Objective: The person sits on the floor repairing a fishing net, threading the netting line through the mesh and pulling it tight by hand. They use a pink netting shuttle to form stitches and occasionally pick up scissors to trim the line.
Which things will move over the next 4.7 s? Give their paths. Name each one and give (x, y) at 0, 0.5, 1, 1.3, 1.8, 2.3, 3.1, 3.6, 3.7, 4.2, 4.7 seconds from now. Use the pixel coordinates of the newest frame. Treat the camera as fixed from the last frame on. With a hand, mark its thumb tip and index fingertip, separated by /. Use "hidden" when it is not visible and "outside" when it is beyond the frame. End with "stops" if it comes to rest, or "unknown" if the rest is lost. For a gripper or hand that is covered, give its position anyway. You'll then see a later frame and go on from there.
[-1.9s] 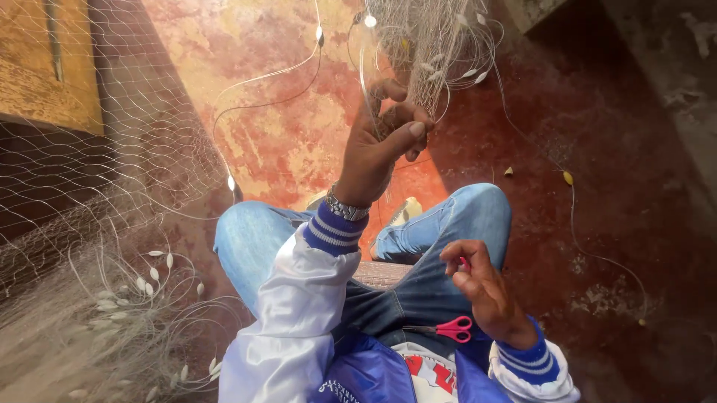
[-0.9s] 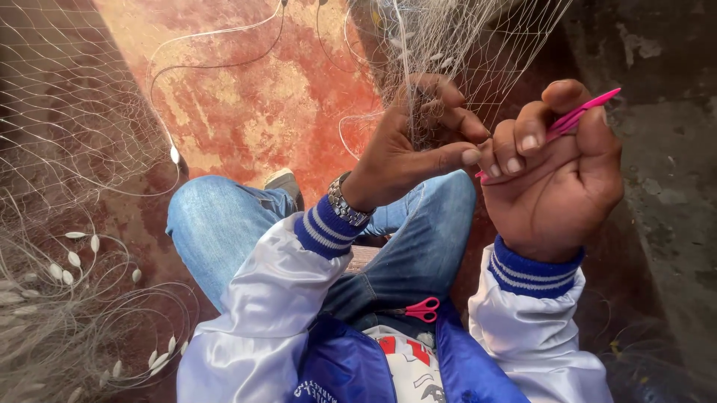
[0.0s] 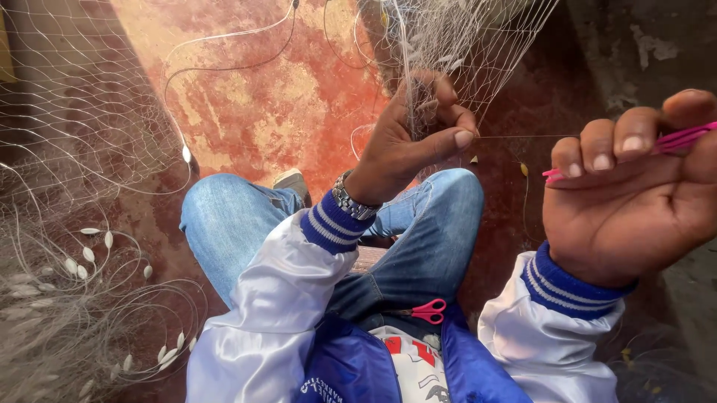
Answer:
pink netting shuttle: (661, 143) (619, 156) (577, 170) (553, 177) (563, 171) (549, 164) (540, 144) (517, 133) (514, 139) (477, 280) (497, 152)
translucent fishing net with floats: (459, 45) (452, 48) (457, 47) (468, 46) (465, 47) (463, 49) (467, 49) (468, 48) (471, 48) stops

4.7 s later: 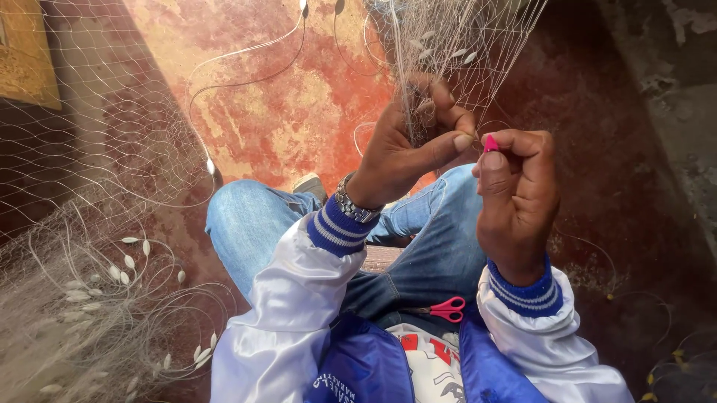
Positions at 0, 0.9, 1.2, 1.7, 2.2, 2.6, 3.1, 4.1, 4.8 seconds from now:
pink netting shuttle: (491, 146) (611, 198) (554, 240) (481, 252) (481, 193) (496, 139) (469, 140) (528, 186) (592, 221)
left hand: (466, 138)/(441, 114) (469, 137)/(447, 112) (469, 134)/(446, 110) (475, 134)/(449, 116) (457, 118)/(437, 100) (453, 113)/(431, 102) (460, 126)/(450, 108) (463, 130)/(451, 103) (464, 129)/(455, 98)
right hand: (495, 156)/(493, 147) (592, 190)/(576, 176) (522, 228)/(509, 222) (463, 240)/(445, 243) (478, 207)/(442, 185) (487, 138)/(487, 125) (472, 149)/(470, 124) (503, 175)/(495, 169) (550, 219)/(537, 206)

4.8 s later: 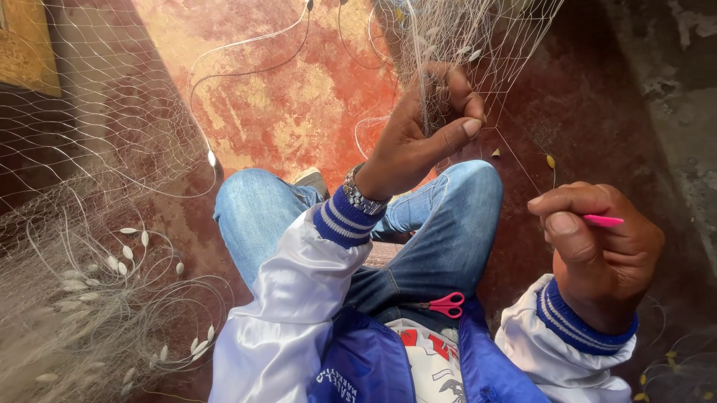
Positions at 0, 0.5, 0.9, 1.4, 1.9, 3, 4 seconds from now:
pink netting shuttle: (599, 221) (547, 110) (525, 129) (563, 191) (594, 125) (381, 266) (602, 205)
translucent fishing net with floats: (473, 43) (478, 39) (468, 49) (499, 70) (483, 55) (486, 51) (486, 47)
left hand: (473, 126)/(465, 94) (473, 127)/(467, 101) (451, 111)/(446, 81) (456, 94)/(452, 69) (474, 115)/(457, 104) (490, 127)/(465, 105) (485, 120)/(465, 100)
right hand: (557, 218)/(544, 205) (526, 110)/(510, 81) (501, 140)/(496, 152) (548, 187)/(539, 194) (595, 138)/(598, 131) (387, 267)/(376, 255) (635, 224)/(588, 173)

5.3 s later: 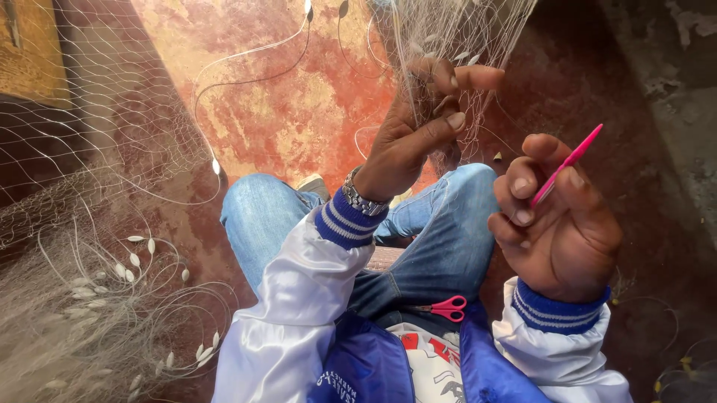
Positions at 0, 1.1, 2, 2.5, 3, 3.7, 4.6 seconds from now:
pink netting shuttle: (565, 167) (532, 168) (577, 173) (519, 158) (501, 119) stops
translucent fishing net with floats: (455, 39) (473, 43) (477, 44) (465, 41) stops
left hand: (463, 116)/(445, 99) (468, 120)/(461, 87) (485, 123)/(491, 104) (472, 102)/(460, 84) (464, 103)/(460, 91) (461, 106)/(460, 86) (468, 105)/(464, 87)
right hand: (567, 176)/(529, 143) (511, 183)/(494, 155) (535, 185)/(540, 154) (512, 166)/(499, 141) (515, 117)/(513, 111) (497, 120)/(493, 105) (501, 124)/(506, 108)

